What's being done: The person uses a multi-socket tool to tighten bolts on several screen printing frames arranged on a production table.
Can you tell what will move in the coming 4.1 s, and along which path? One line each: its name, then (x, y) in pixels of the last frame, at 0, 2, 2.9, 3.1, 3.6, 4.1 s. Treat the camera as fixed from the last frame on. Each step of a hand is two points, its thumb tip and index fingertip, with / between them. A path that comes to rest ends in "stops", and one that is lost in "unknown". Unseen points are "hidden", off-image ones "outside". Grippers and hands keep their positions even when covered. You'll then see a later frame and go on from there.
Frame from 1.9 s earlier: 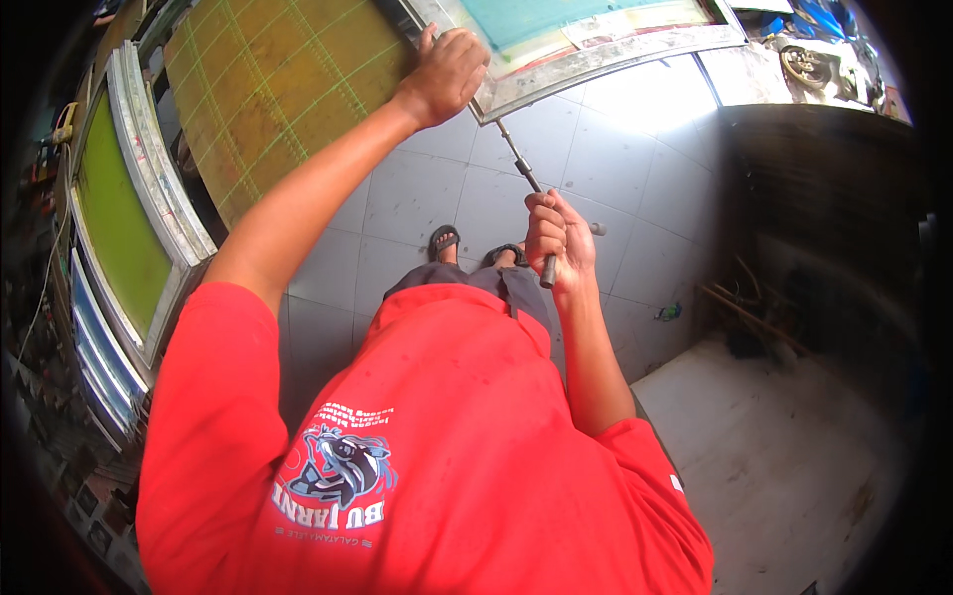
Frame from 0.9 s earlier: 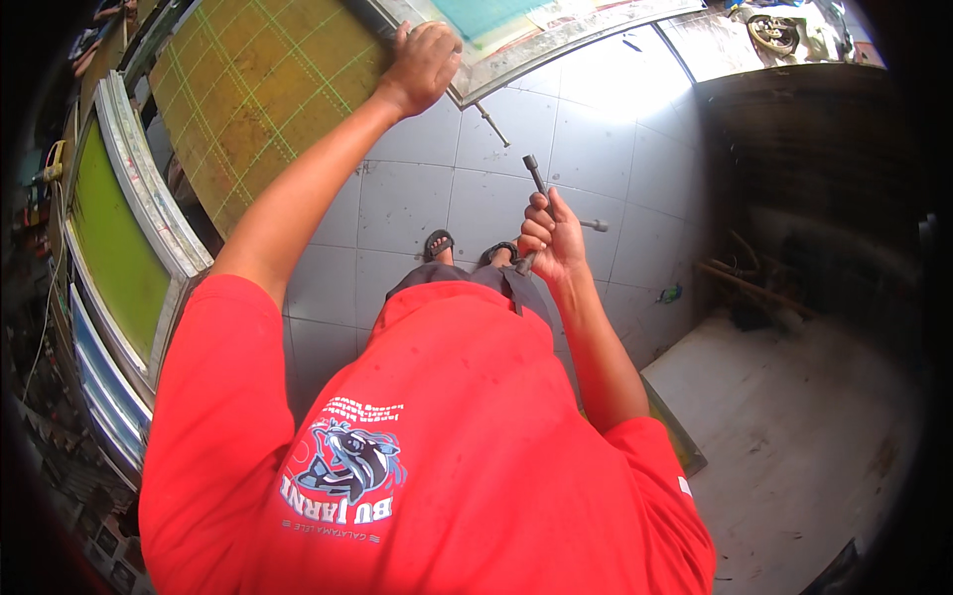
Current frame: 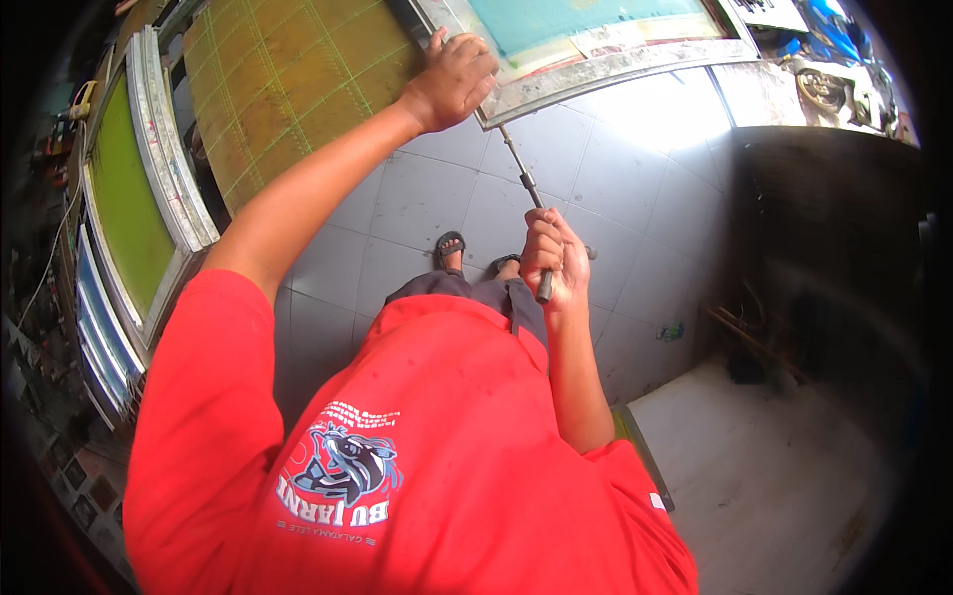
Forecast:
left hand: (489, 80)/(490, 70) (618, 84)/(643, 51) (482, 52)/(479, 28) (481, 52)/(474, 33) stops
right hand: (554, 210)/(557, 222) (535, 221)/(551, 224) (553, 207)/(546, 222) stops

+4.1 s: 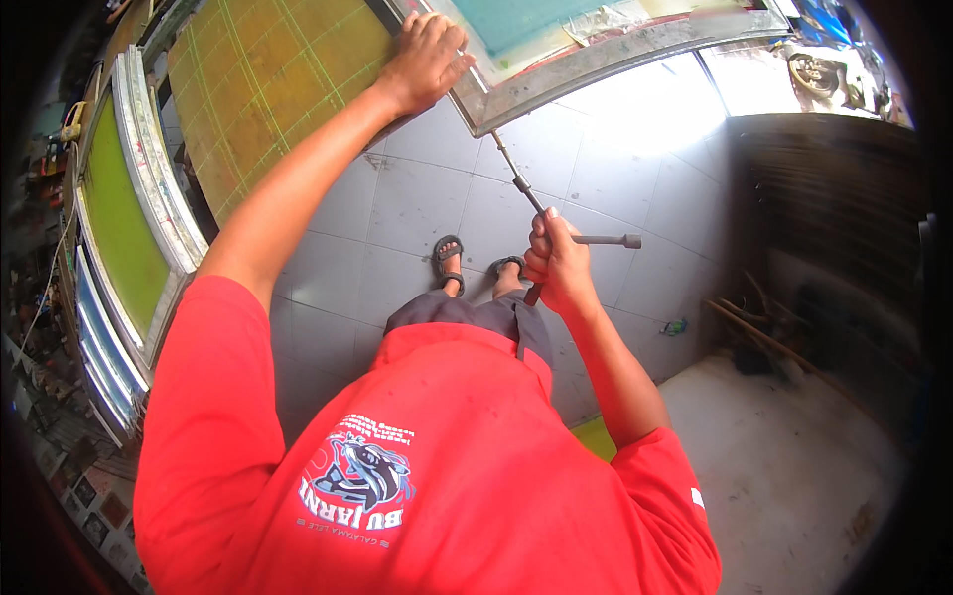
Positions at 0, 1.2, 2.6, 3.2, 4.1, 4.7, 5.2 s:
Y-shaped metal socket wrench: (552, 238) (553, 235) (541, 242) (532, 243) (530, 242) (528, 239) (536, 232)
left hand: (471, 59)/(463, 40) (607, 77)/(627, 36) (490, 86)/(487, 56) (478, 88)/(477, 70) (468, 120)/(482, 83) (458, 99)/(481, 82) (543, 266)/(523, 243)
right hand: (553, 208)/(542, 233) (534, 215)/(537, 235) (547, 215)/(541, 233) (539, 215)/(539, 230) (539, 213)/(528, 223) (536, 213)/(524, 223) (541, 202)/(517, 216)

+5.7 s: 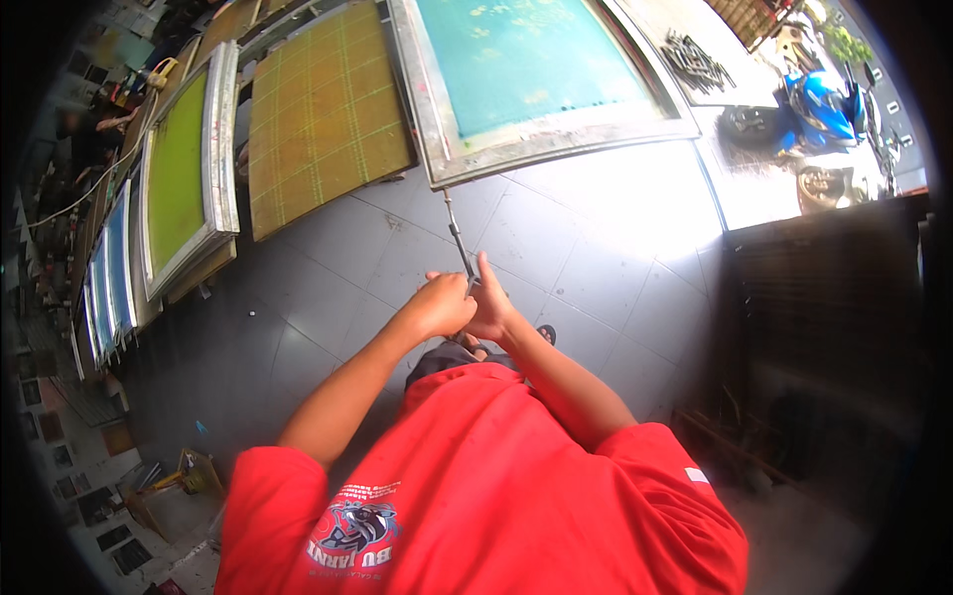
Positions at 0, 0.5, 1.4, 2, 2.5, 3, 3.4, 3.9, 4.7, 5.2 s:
left hand: (468, 301)/(454, 297) (460, 299)/(459, 301) (461, 287)/(456, 298) (465, 286)/(457, 294) (465, 277)/(457, 288) (467, 276)/(459, 287) (462, 278)/(455, 289) (476, 277)/(458, 271) (468, 251)/(459, 272) (471, 253)/(466, 275)
right hand: (482, 255)/(432, 283) (647, 149)/(639, 149) (486, 301)/(479, 298) (478, 290)/(486, 304) (485, 282)/(497, 296) (485, 283)/(492, 293) (598, 120)/(608, 99) (641, 99)/(651, 72) stops

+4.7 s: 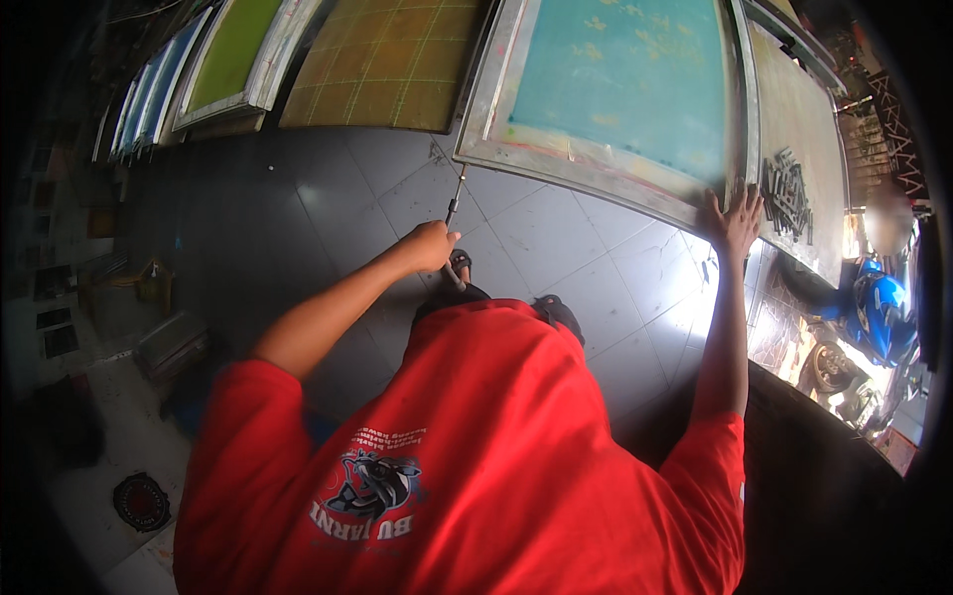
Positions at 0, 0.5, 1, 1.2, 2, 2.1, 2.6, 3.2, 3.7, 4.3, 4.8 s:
left hand: (458, 234)/(441, 247) (458, 239)/(444, 254) (450, 233)/(441, 249) (446, 227)/(428, 241) (455, 225)/(438, 248) (457, 226)/(440, 250) (467, 235)/(454, 258) (452, 228)/(449, 258) (437, 220)/(446, 253) (413, 244)/(443, 238) (393, 258)/(445, 233)
right hand: (710, 193)/(743, 178) (715, 200)/(743, 183) (707, 193)/(739, 179) (708, 193)/(738, 179) (709, 198)/(737, 180) (709, 200)/(737, 181) (723, 212)/(740, 187) (737, 224)/(731, 208) (740, 222)/(749, 198) (724, 207)/(739, 187) (715, 199)/(738, 185)

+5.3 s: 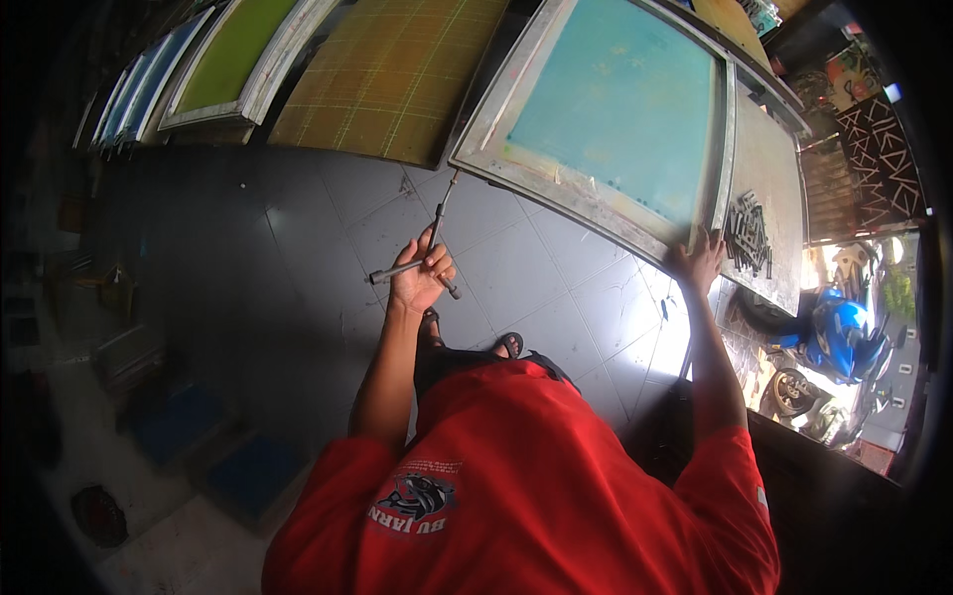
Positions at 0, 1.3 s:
Y-shaped metal socket wrench: (426, 260) (430, 300)
left hand: (415, 238)/(443, 229) (438, 253)/(437, 281)
right hand: (681, 246)/(705, 226) (707, 238)/(733, 228)

